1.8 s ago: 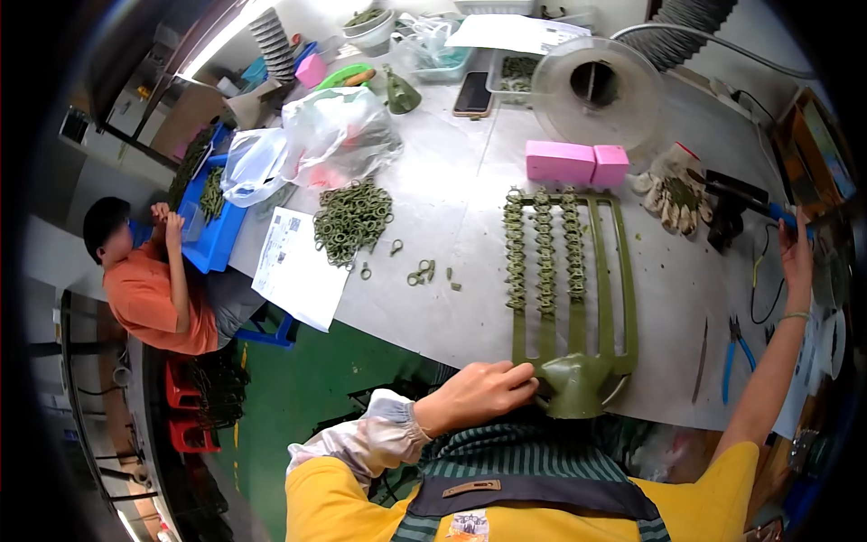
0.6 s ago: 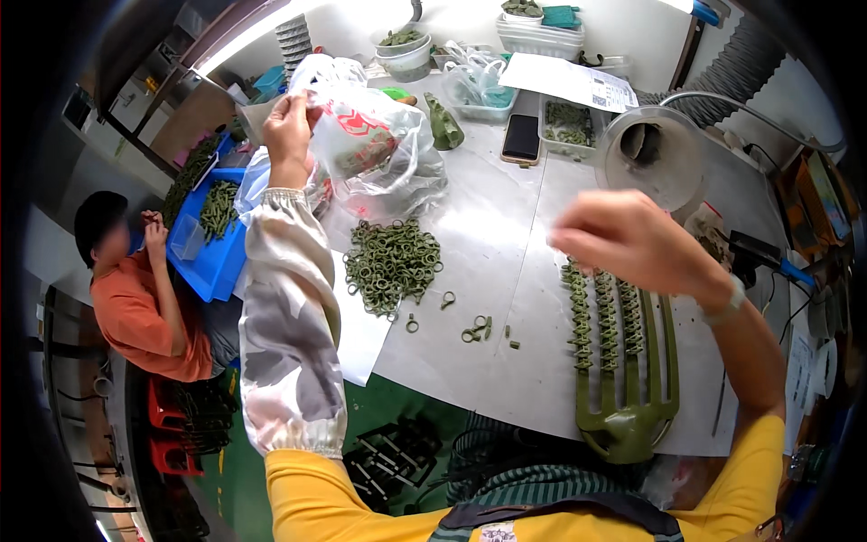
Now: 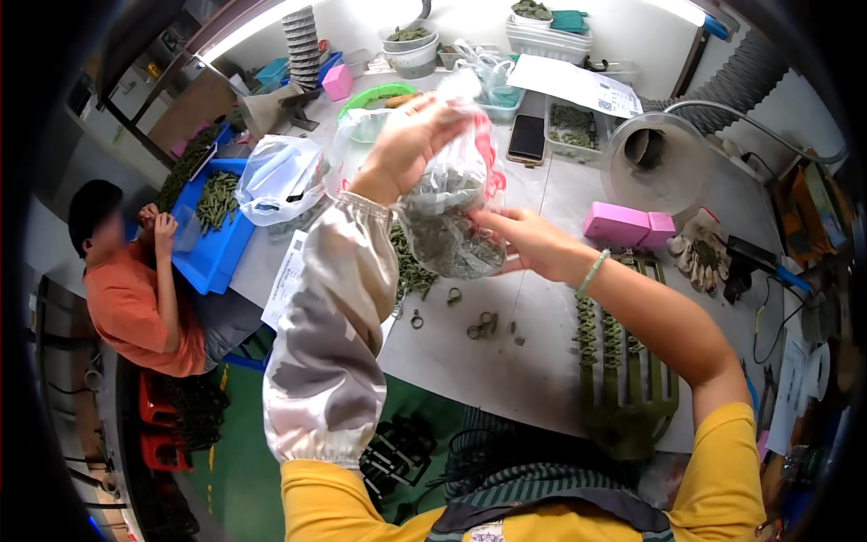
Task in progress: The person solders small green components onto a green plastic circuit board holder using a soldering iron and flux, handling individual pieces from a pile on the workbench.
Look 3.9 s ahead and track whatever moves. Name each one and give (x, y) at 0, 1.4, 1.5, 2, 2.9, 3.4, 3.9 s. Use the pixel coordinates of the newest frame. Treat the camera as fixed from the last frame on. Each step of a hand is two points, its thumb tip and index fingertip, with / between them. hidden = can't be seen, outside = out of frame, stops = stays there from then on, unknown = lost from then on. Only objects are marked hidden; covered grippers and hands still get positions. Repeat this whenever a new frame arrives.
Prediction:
white plastic bag with red print: (454, 183) (507, 162) (506, 147) (522, 118) (754, 389) (680, 483) (658, 455)
left hand: (444, 97)/(452, 95) (446, 249)/(445, 231) (435, 253)/(433, 233) (435, 192)/(443, 186) (722, 396)/(737, 353) (727, 446)/(748, 433) (528, 329)/(528, 303)
right hand: (474, 216)/(470, 225) (498, 112)/(518, 102) (493, 100)/(513, 92) (501, 103)/(508, 94) (743, 415)/(763, 389) (668, 502)/(672, 500) (648, 470)/(653, 466)

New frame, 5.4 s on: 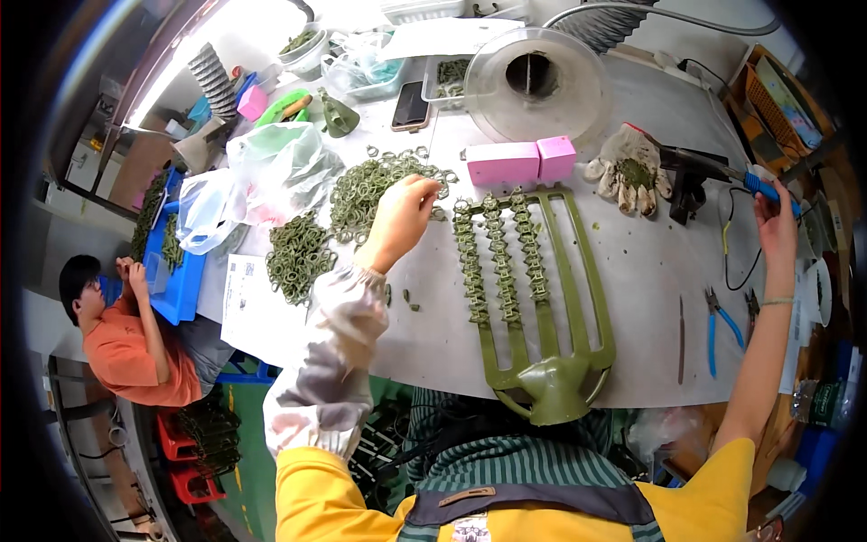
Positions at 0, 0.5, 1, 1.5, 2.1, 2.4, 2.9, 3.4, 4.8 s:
blue-handled soldering iron: (729, 173) (732, 222) (678, 314) (658, 327) (676, 331) (689, 320) (692, 290) (694, 269) (639, 219)
small green ring: hidden hidden (494, 289) (545, 311) (548, 306) hidden hidden hidden hidden
small green ring: hidden hidden hidden hidden hidden hidden hidden (461, 149) (543, 200)
left hand: (434, 198)/(437, 188) (433, 166)/(441, 155) (482, 296)/(490, 283) (541, 310)/(546, 300) (547, 317)/(551, 300) (545, 415)/(573, 390) (419, 215)/(435, 201) (455, 157)/(465, 143) (543, 197)/(546, 186)
right hand: (775, 184)/(766, 179) (789, 243)/(775, 237) (754, 312)/(738, 312) (720, 319)/(703, 317) (741, 320)/(726, 319) (757, 322)/(746, 317) (766, 301)/(752, 297) (769, 283)/(753, 279) (690, 221)/(674, 220)

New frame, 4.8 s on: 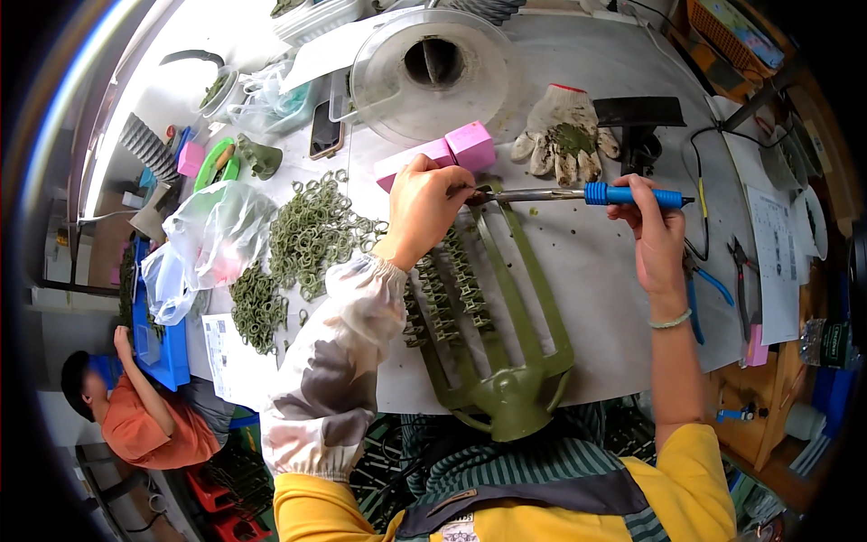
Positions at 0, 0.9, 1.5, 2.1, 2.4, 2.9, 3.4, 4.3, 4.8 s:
blue-handled soldering iron: (576, 195) (601, 220) (605, 220) (603, 214) (591, 208) (604, 214) (602, 225) (591, 205) (605, 229)
small green ring: hidden hidden (354, 199) (417, 190) (470, 196) (476, 199) (474, 201) hidden hidden
small green ring: hidden hidden hidden hidden hidden hidden (334, 223) (480, 215) (472, 211)
left hand: (468, 194)/(468, 180) (364, 222)/(356, 218) (350, 204)/(347, 193) (401, 197)/(403, 184) (465, 200)/(467, 189) (471, 203)/(473, 189) (347, 220)/(341, 213) (477, 212)/(478, 205) (357, 185)/(352, 180)
right hand: (639, 183)/(621, 185) (687, 205)/(670, 204) (692, 207)/(675, 203) (685, 200)/(669, 199) (662, 193)/(645, 191) (673, 195)/(656, 196) (688, 206)/(671, 207) (654, 188)/(634, 190) (686, 203)/(669, 205)

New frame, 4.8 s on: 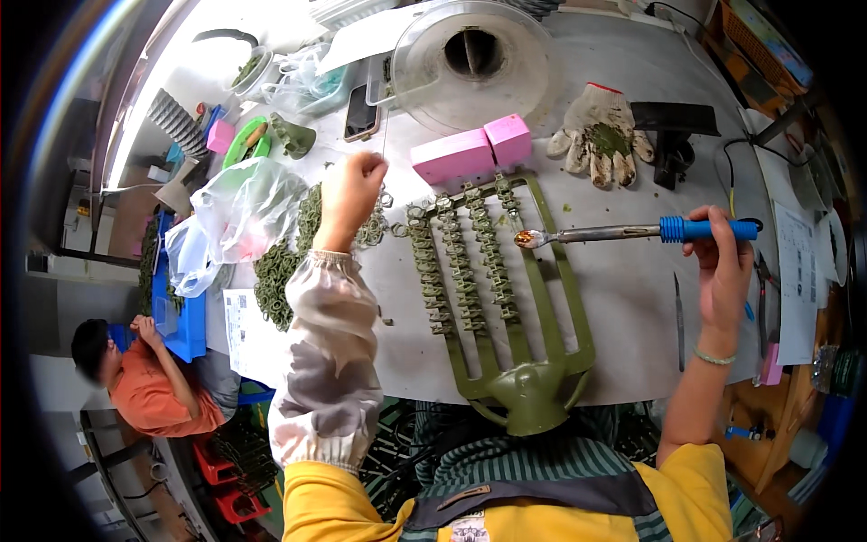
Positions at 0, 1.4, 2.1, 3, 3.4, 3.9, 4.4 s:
blue-handled soldering iron: (639, 232) (651, 234) (652, 242) (639, 230) (652, 250) stops
left hand: (396, 167)/(391, 162) (501, 198)/(503, 188) (396, 225)/(397, 205) (520, 227)/(521, 215) (399, 200)/(391, 187) (374, 253)/(377, 247) (380, 226)/(386, 208)
right hand: (720, 214)/(703, 213) (726, 216)/(708, 217) (734, 226)/(716, 224) (708, 218)/(690, 217) (735, 230)/(718, 232) (740, 236)/(724, 238) (742, 237)/(728, 237)

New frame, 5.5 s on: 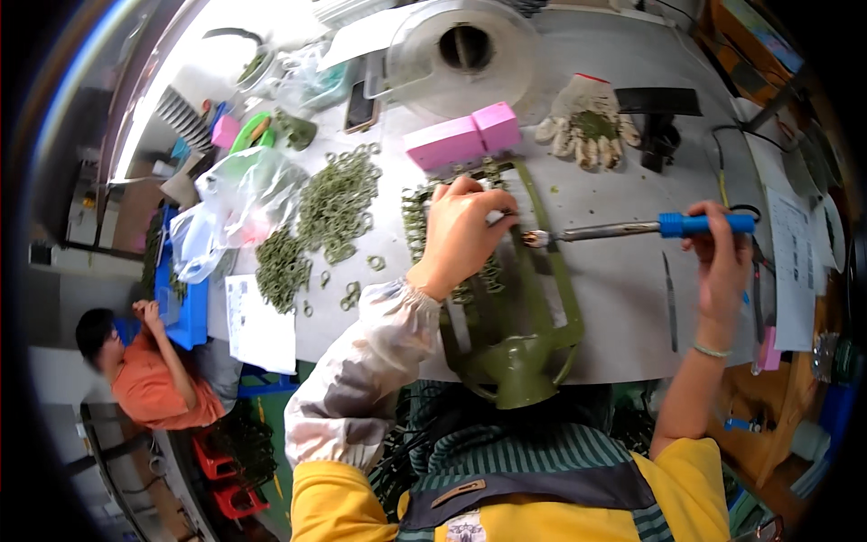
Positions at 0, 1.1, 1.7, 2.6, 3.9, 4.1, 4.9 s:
blue-handled soldering iron: (639, 228) (629, 224) (646, 242) (645, 242) (644, 256) stops
small green ring: hidden hidden hidden hidden hidden (364, 252) (434, 239)
left hand: (509, 218)/(507, 204) (513, 229)/(515, 217) (378, 207)/(385, 188) (497, 250)/(502, 238) (354, 240)/(348, 230) (354, 255)/(360, 240) (431, 253)/(429, 233)
right hand: (713, 208)/(698, 209) (699, 206)/(683, 205) (729, 219)/(714, 218) (724, 222)/(708, 221) (727, 230)/(712, 230) (729, 231)/(714, 231) (734, 232)/(720, 230)

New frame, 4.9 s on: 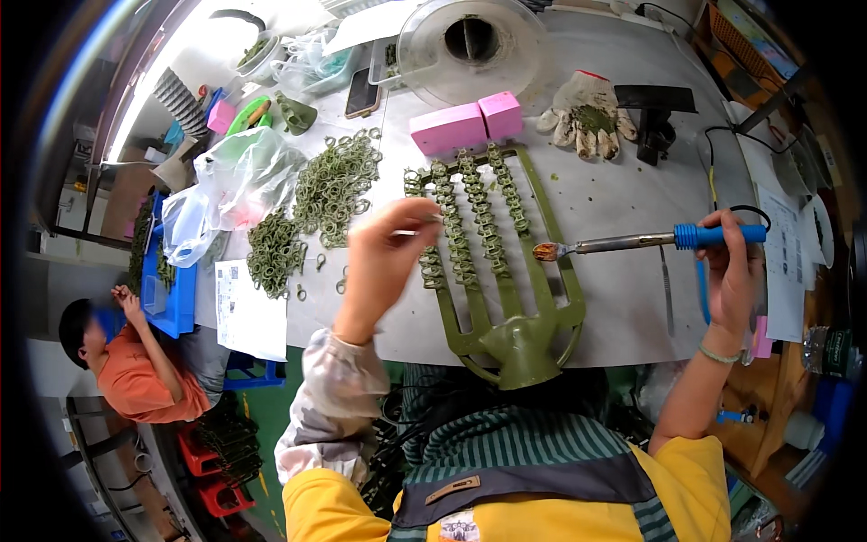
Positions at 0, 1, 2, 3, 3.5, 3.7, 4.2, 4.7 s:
blue-handled soldering iron: (650, 240) (654, 248) (641, 239) (660, 258) (651, 252) (642, 247) (673, 256) (674, 217)
small green ring: (438, 220) (522, 236) hidden hidden hidden hidden hidden hidden
small green ring: hidden hidden hidden (369, 253) (530, 258) (532, 262) stops
left hand: (436, 231)/(435, 211) (408, 196)/(399, 199) (527, 252)/(531, 239) (367, 252)/(365, 244) (522, 263)/(528, 249) (530, 263)/(532, 252) (396, 217)/(386, 206) (360, 219)/(354, 209)
right hand: (730, 218)/(716, 217) (736, 225)/(720, 225) (710, 216)/(694, 219) (739, 233)/(725, 235) (724, 227)/(710, 227) (710, 223)/(694, 227) (750, 235)/(737, 236) (749, 212)/(736, 210)

